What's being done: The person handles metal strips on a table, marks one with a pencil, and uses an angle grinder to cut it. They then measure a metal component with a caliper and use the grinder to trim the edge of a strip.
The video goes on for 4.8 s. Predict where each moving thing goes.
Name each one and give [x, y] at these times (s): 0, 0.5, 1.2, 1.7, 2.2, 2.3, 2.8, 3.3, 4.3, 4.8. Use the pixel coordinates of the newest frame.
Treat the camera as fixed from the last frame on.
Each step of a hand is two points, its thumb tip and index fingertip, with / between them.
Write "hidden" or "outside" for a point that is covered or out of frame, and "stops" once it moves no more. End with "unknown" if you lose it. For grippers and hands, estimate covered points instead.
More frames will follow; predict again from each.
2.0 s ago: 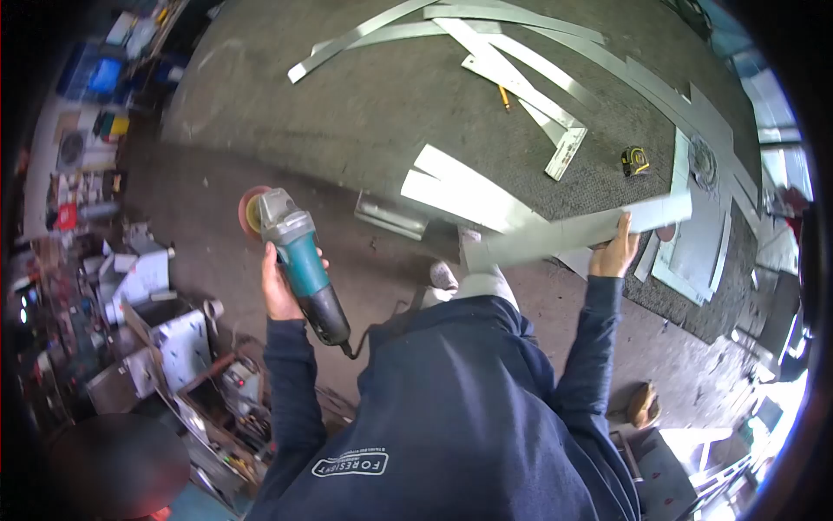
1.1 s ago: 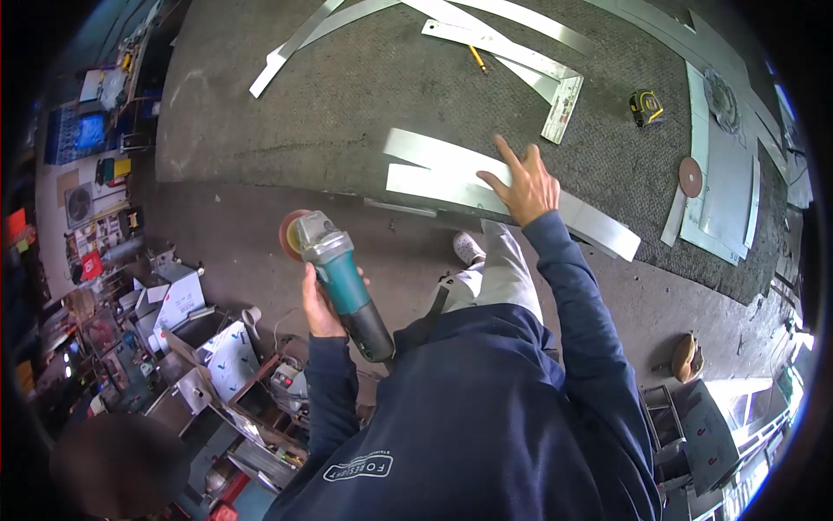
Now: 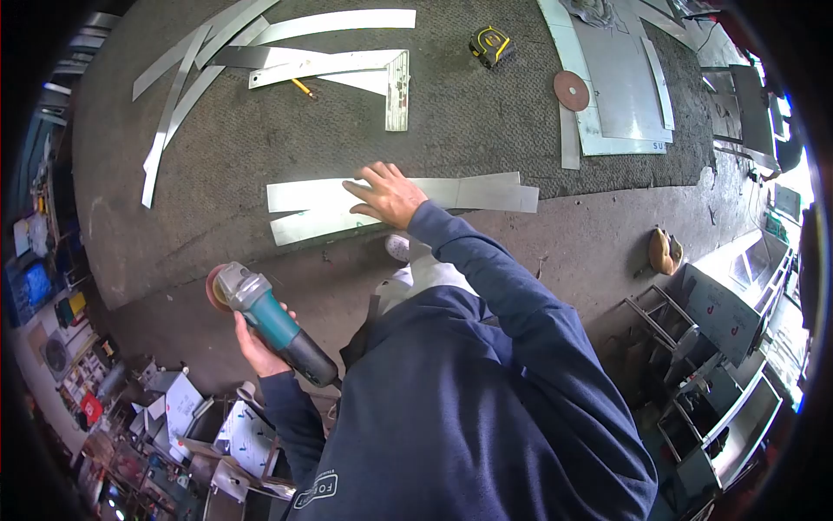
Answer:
teal angle grinder: [271, 320] [212, 265] [194, 206] [196, 220] stops
flat steel strip: [423, 194] [392, 193] [503, 120] [547, 74] [405, 177] [397, 183] [393, 163] [403, 160] [561, 106] [442, 89]
left hand: [233, 310]/[266, 292] [190, 252]/[210, 244] [205, 194]/[183, 216] [187, 209]/[156, 210] [322, 186]/[314, 160] [323, 186]/[324, 167] [310, 172]/[301, 157] [313, 161]/[306, 150] [424, 243]/[431, 229] [334, 223]/[343, 211]
right hand: [355, 208]/[348, 180] [352, 198]/[344, 184] [622, 75]/[613, 57] [502, 57]/[511, 71] [331, 183]/[343, 164] [344, 175]/[351, 152] [478, 157]/[489, 145] [486, 159]/[488, 148] [674, 15]/outside outside/[371, 20]

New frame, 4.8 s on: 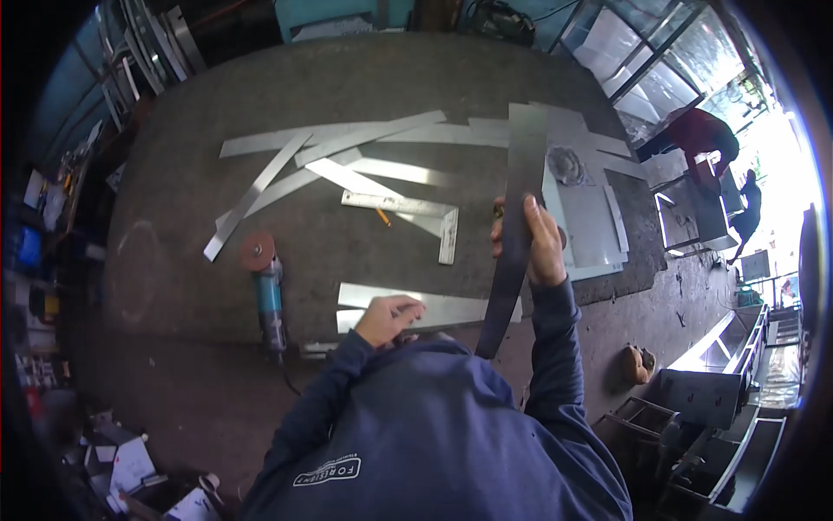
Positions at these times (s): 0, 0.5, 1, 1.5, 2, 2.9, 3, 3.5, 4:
teal angle grinder: [268, 292] [267, 281] [304, 383] [348, 400] [332, 392] [325, 383] [324, 382] stops
flat steel strip: [518, 234] [441, 227] [361, 317] [337, 337] [305, 323] [297, 325] stops
left hand: [417, 310]/[421, 305] [282, 281]/[254, 289] [292, 377]/[304, 363] [343, 401]/[347, 391] [325, 379]/[327, 380] [317, 364]/[322, 372] [316, 364]/[322, 370] [312, 363]/[322, 368] [310, 360]/[318, 367]
right hand: [534, 193]/[500, 202] [427, 211]/[419, 209] [353, 322]/[340, 314] [335, 347]/[325, 328] [300, 336]/[303, 325] [300, 334]/[296, 316] stops

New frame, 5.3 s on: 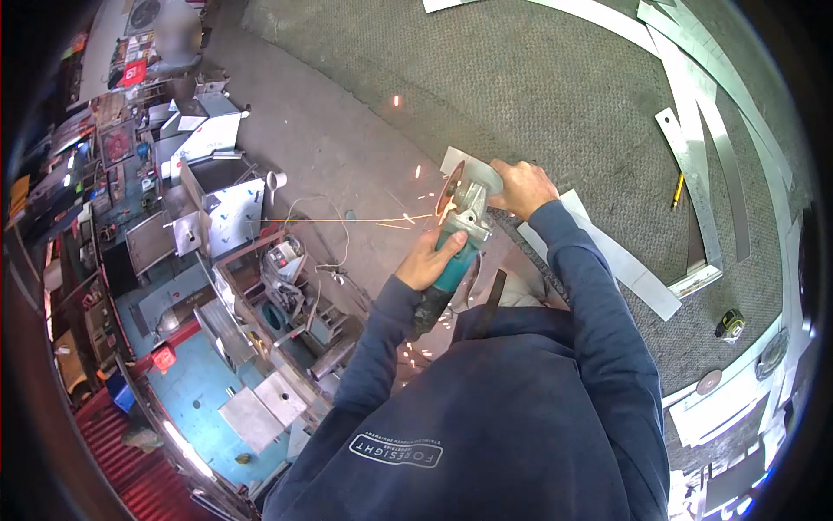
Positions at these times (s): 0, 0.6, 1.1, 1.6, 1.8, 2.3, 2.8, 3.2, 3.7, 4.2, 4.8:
teal angle grinder: [454, 254] [460, 246] [462, 244] [463, 243] [463, 242] [451, 260] [352, 337] [375, 364] [365, 326] [344, 364] [361, 356]
flat steel strip: [484, 176] [484, 172] [485, 169] [489, 172] [491, 173] [488, 176] [536, 344] [526, 366] [498, 401] [486, 407] [496, 424]
left hand: [463, 229]/[465, 240] [466, 219]/[471, 233] [469, 220]/[468, 221] [473, 215]/[474, 225] [474, 213]/[469, 210] [458, 245]/[461, 259] [307, 314]/[371, 357] [347, 344]/[392, 382] [331, 309]/[385, 334] [287, 367]/[361, 370] [326, 377]/[380, 358]
right hand: [490, 195]/[496, 170] [489, 195]/[495, 167] [489, 191]/[495, 168] [498, 193]/[495, 167] [499, 190]/[495, 165] [489, 193]/[496, 176] [470, 294]/[469, 273] [460, 334]/[456, 327] [449, 367]/[445, 371] [452, 380]/[464, 390] [467, 398]/[482, 413]

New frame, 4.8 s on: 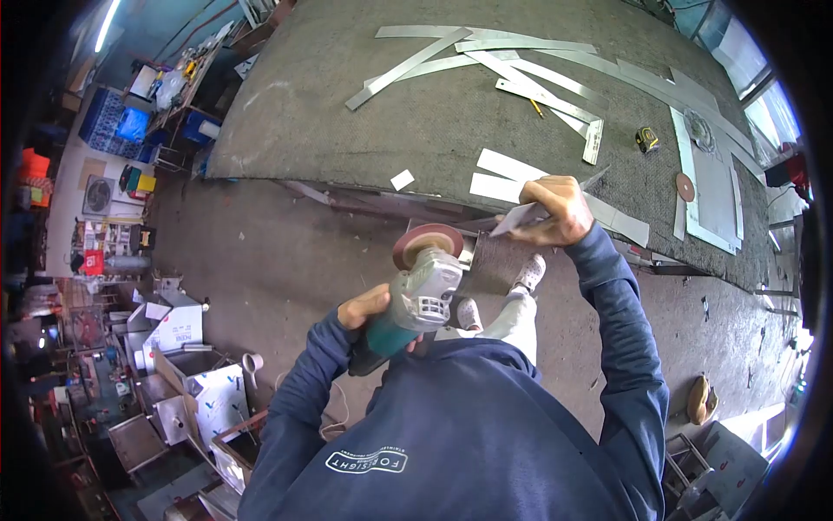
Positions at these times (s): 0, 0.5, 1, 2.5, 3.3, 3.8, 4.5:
teal angle grinder: [407, 306] [442, 332] [397, 257] [397, 125] stops
flat steel strip: [547, 206] [567, 224] [663, 238] [576, 78] [554, 192] [568, 202] [563, 215]
flat steel strip: [579, 199] [579, 199] [579, 199] [579, 199] [557, 194] hidden hidden
left hand: [380, 292]/[427, 298] [402, 284]/[465, 347] [381, 240]/[419, 245] [459, 141]/[434, 126] [522, 181]/[527, 143] [520, 200]/[529, 168] [515, 196]/[519, 187]
right hand: [513, 224]/[524, 196] [509, 254]/[506, 230] [642, 200]/[640, 183] [539, 40]/[547, 53] [588, 209]/[597, 171] [605, 216]/[606, 188] [608, 233]/[601, 207]

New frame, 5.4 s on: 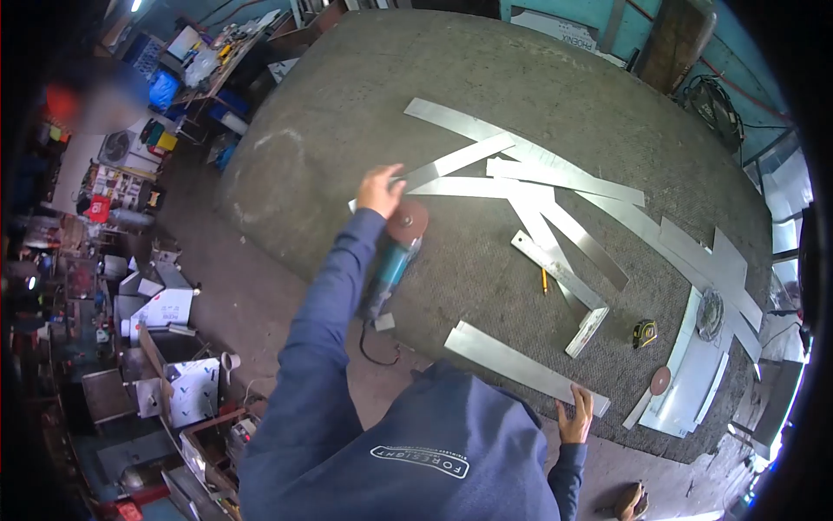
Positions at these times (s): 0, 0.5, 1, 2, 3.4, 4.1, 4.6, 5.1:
flat steel strip: [436, 168] [445, 166] [424, 146] [526, 373] [528, 368] hidden hidden hidden
flat steel strip: [462, 186] [462, 186] [462, 186] [462, 186] [430, 152] [527, 375] [537, 376] [550, 375]
left hand: [403, 178]/[400, 162] [395, 194]/[399, 169] [381, 150]/[382, 148] [488, 380]/[503, 344] [417, 163]/[424, 137] [521, 388]/[547, 366] [508, 373]/[528, 353] [514, 367]/[524, 352]
right hand: [560, 401]/[574, 382] [545, 417]/[552, 406] [577, 386]/[582, 378] [538, 401]/[564, 373] [546, 388]/[564, 361] [547, 402]/[562, 366] [547, 393]/[566, 370] [554, 389]/[565, 375]

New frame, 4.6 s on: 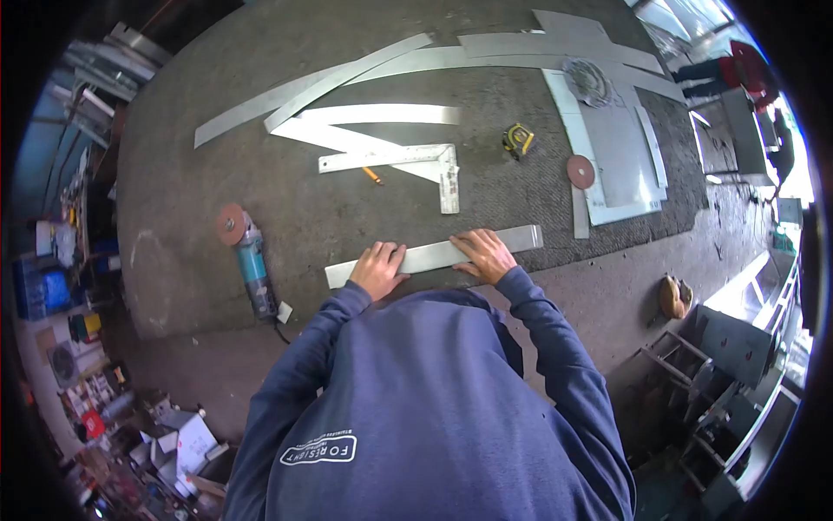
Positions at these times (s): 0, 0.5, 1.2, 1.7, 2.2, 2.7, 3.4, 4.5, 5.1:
flat steel strip: [433, 257] [449, 247] [452, 250] [449, 244] [447, 240] [440, 225] [419, 219] [408, 255] [414, 251]
metal try square: [416, 154] [416, 154] [416, 154] [416, 154] [416, 154] [416, 154] [416, 154] [391, 159] [489, 86]
left hand: [406, 274]/[404, 243] [402, 265]/[403, 245] [398, 272]/[403, 246] [398, 264]/[402, 249] [397, 261]/[397, 250] [394, 227]/[394, 223] [394, 225]/[390, 218] [391, 264]/[396, 246] [391, 260]/[399, 245]
right hand: [456, 264]/[454, 230] [457, 256]/[462, 236] [460, 259]/[460, 238] [456, 249]/[457, 235] [455, 246]/[455, 227] [480, 263]/[473, 239] [475, 239]/[467, 227] [401, 169]/[386, 138] [465, 90]/[455, 60]

